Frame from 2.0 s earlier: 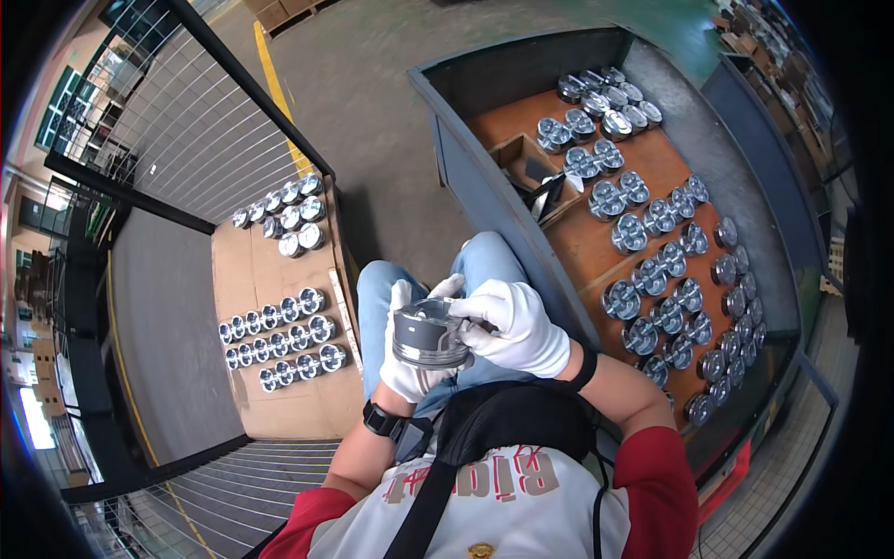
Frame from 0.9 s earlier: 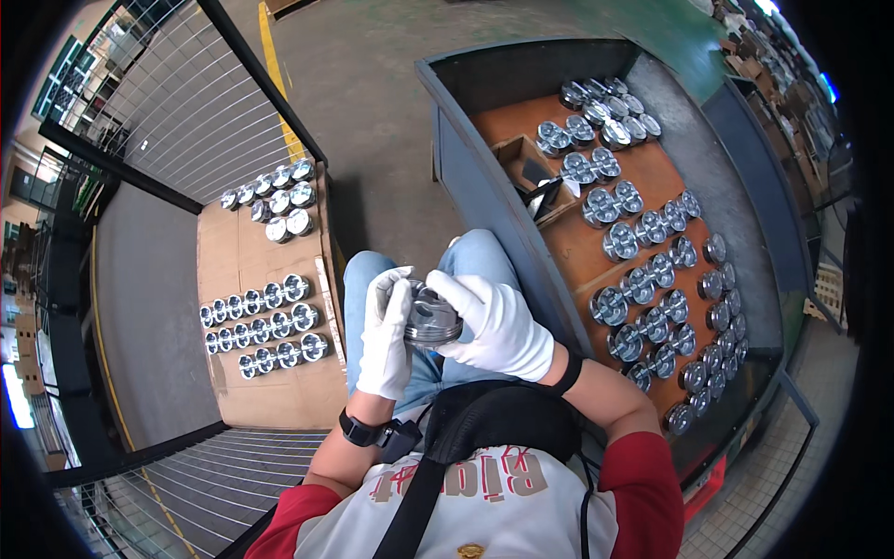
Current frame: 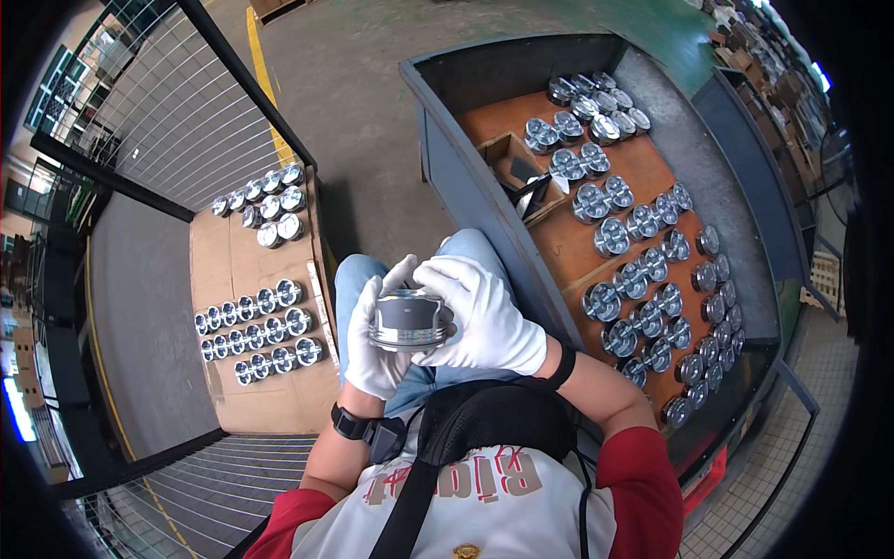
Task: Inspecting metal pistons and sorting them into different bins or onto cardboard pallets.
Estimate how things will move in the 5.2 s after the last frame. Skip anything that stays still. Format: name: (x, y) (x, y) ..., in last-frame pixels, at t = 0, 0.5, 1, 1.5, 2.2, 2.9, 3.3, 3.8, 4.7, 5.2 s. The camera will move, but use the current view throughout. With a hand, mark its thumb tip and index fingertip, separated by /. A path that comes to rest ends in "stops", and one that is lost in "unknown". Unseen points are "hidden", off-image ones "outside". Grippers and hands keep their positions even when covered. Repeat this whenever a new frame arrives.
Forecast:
metal piston: (409, 320) (412, 314) (398, 322) (373, 338) (415, 330) (716, 339) (667, 390) stops
metal piston: (676, 411) (676, 411) (676, 411) (676, 411) (676, 411) (676, 411) (676, 410) (677, 409) (719, 364) (516, 238)
left hand: (365, 279)/(409, 260) (361, 289)/(382, 256) (365, 277)/(424, 270) (338, 283)/(399, 259) (385, 287)/(425, 276) (352, 302)/(364, 298) (351, 296)/(363, 295) (342, 295)/(355, 291) (358, 291)/(369, 291) (405, 276)/(424, 263)
right hand: (422, 351)/(423, 279) (442, 329)/(429, 286) (435, 339)/(421, 312) (425, 375)/(414, 289) (427, 352)/(413, 286) (699, 352)/(724, 331) (652, 398)/(668, 384) (671, 386)/(681, 381) (721, 361)/(728, 348) (554, 197)/(500, 194)

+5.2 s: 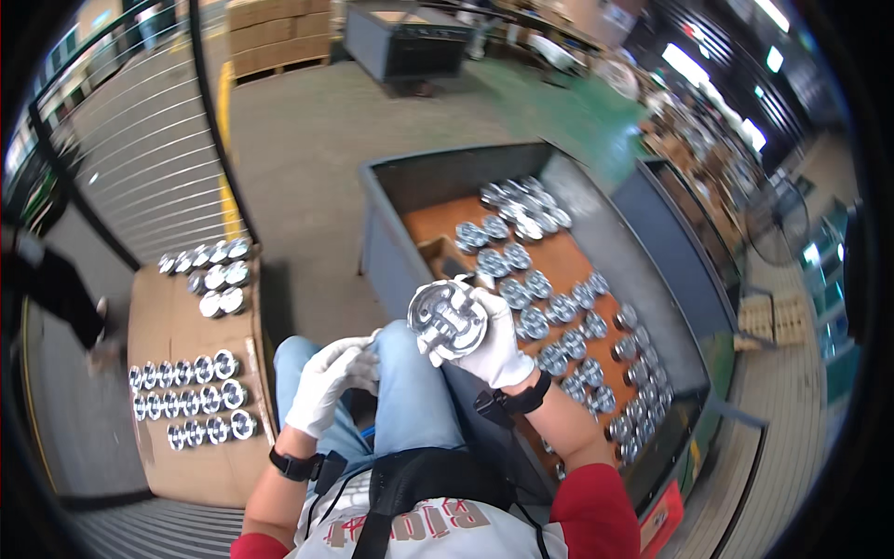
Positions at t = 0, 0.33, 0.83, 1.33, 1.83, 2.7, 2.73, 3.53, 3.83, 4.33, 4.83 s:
metal piston: (448, 320) (381, 347) (345, 361) (362, 371) (360, 376) (360, 387) (359, 387) (354, 381) (349, 387) (356, 386) (368, 382)
left hand: (354, 352)/(368, 343) (362, 368)/(359, 349) (328, 359)/(336, 372) (329, 363)/(361, 367) (320, 367)/(355, 368) (321, 359)/(385, 370) (319, 360)/(383, 370) (331, 398)/(328, 343) (362, 427)/(309, 342) (384, 417)/(322, 347) (360, 392)/(332, 342)
right hand: (479, 287)/(435, 286) (407, 309)/(368, 321) (388, 355)/(365, 347) (381, 362)/(370, 366) (379, 368)/(369, 373) (389, 382)/(377, 357) (391, 382)/(378, 356) (381, 399)/(375, 351) (387, 395)/(373, 353) (395, 386)/(376, 365) (388, 388)/(376, 375)

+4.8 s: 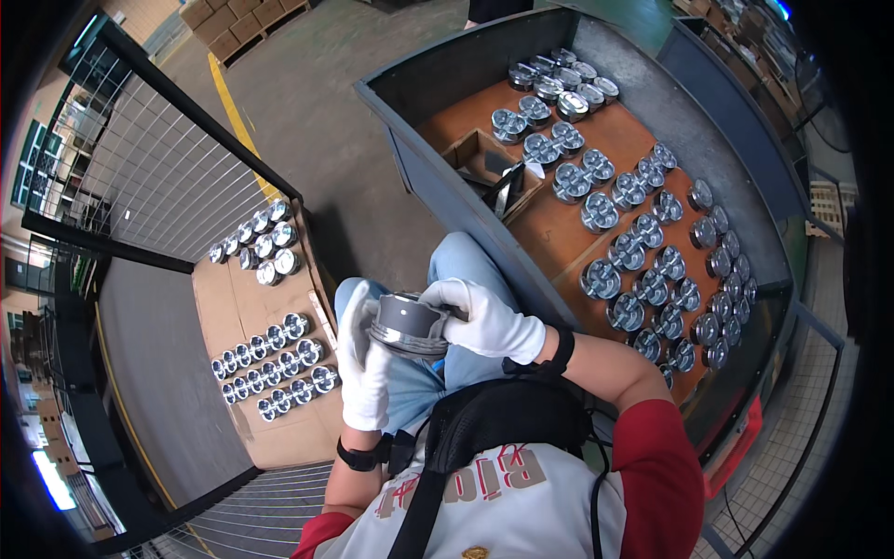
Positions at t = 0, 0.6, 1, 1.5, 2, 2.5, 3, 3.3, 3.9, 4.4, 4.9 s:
metal piston: (411, 324) (403, 319) (397, 320) (397, 326) (381, 342) (370, 351) (372, 340) (395, 327) (715, 272) (682, 402) (666, 413)
left hand: (396, 343)/(365, 287) (352, 328)/(405, 293) (418, 355)/(365, 291) (431, 368)/(348, 294) (395, 384)/(345, 296) (372, 384)/(354, 300) (381, 375)/(360, 294) (406, 372)/(363, 295) (389, 334)/(392, 303) (362, 323)/(366, 311) (358, 316)/(363, 306)
right hand: (438, 324)/(423, 311) (442, 313)/(418, 286) (425, 343)/(412, 277) (428, 334)/(411, 276) (420, 368)/(405, 300) (420, 386)/(400, 315) (421, 382)/(402, 305) (405, 374)/(398, 284) (700, 290)/(724, 261) (675, 413)/(690, 396) (672, 399)/(685, 390)

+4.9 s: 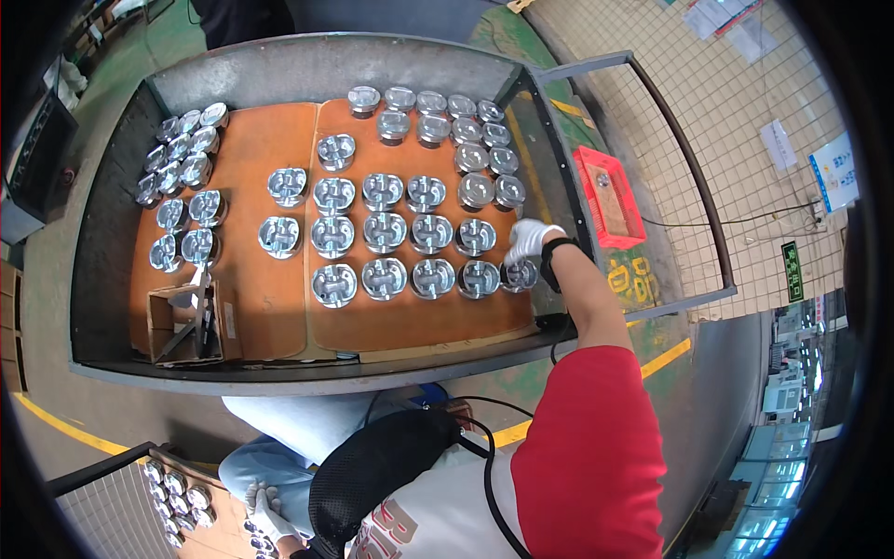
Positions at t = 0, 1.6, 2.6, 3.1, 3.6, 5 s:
metal piston: (475, 191) (224, 428) (267, 479) (264, 486) (273, 486) (273, 500)
left hand: (259, 493)/(253, 483) (257, 514)/(226, 502) (260, 495)/(269, 482) (256, 502)/(262, 483) (258, 509)/(260, 488) (244, 520)/(230, 508)
right hand: (509, 262)/(513, 240) (188, 462)/(205, 482) (263, 459)/(257, 475) (263, 465)/(260, 479) (264, 472)/(264, 482) (291, 502)/(238, 505)

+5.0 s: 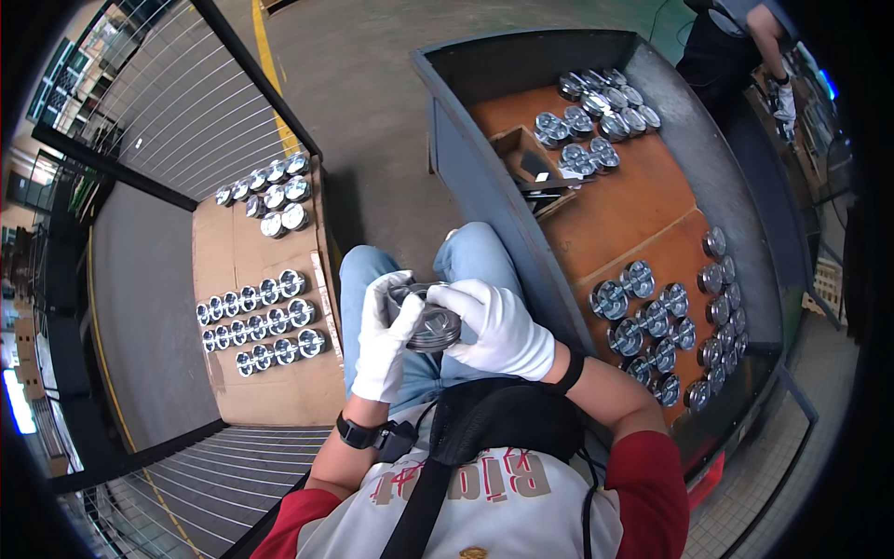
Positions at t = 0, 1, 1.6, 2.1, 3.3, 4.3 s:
metal piston: (426, 317) (421, 321) (426, 313) (399, 341) (467, 282) (413, 299)
left hand: (404, 293)/(402, 273) (375, 279)/(427, 282) (360, 281)/(395, 259) (364, 284)/(432, 273) (363, 285)/(432, 273) (354, 268)/(378, 292)
right hand: (446, 340)/(436, 287) (439, 345)/(439, 270) (456, 325)/(449, 296) (434, 362)/(429, 311) (483, 307)/(474, 270) (432, 283)/(417, 295)

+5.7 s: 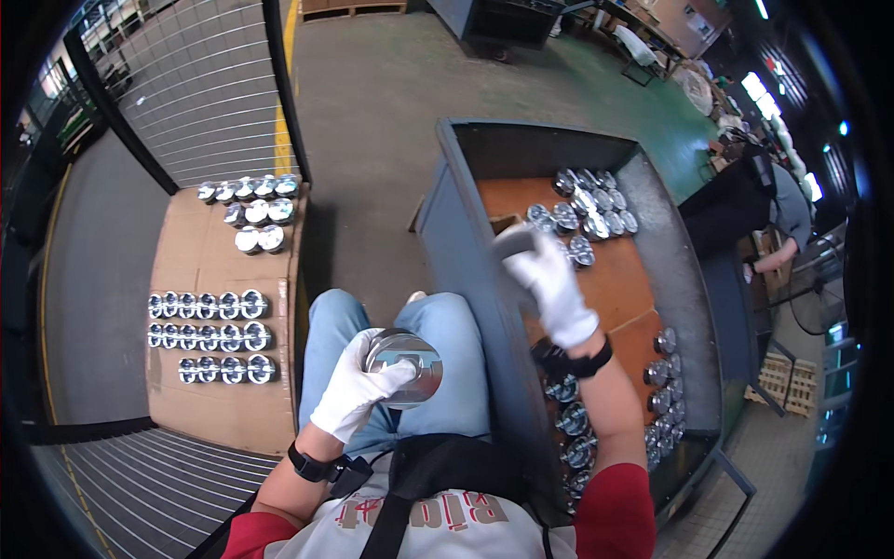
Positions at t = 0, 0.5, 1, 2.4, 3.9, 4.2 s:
metal piston: (404, 369) (411, 390) (416, 392) (403, 392) (366, 379) (377, 359)
gray abrasive pad: (514, 245) (452, 357) (452, 359) hidden hidden hidden
left hand: (413, 368)/(398, 336) (427, 396)/(407, 360) (426, 397)/(409, 361) (385, 380)/(405, 354) (330, 329)/(360, 317) (324, 323)/(354, 309)
right hand: (507, 264)/(502, 251) (430, 372)/(432, 359) (428, 370)/(437, 362) (529, 255)/(539, 253) (437, 399)/(448, 363) (432, 397)/(444, 367)

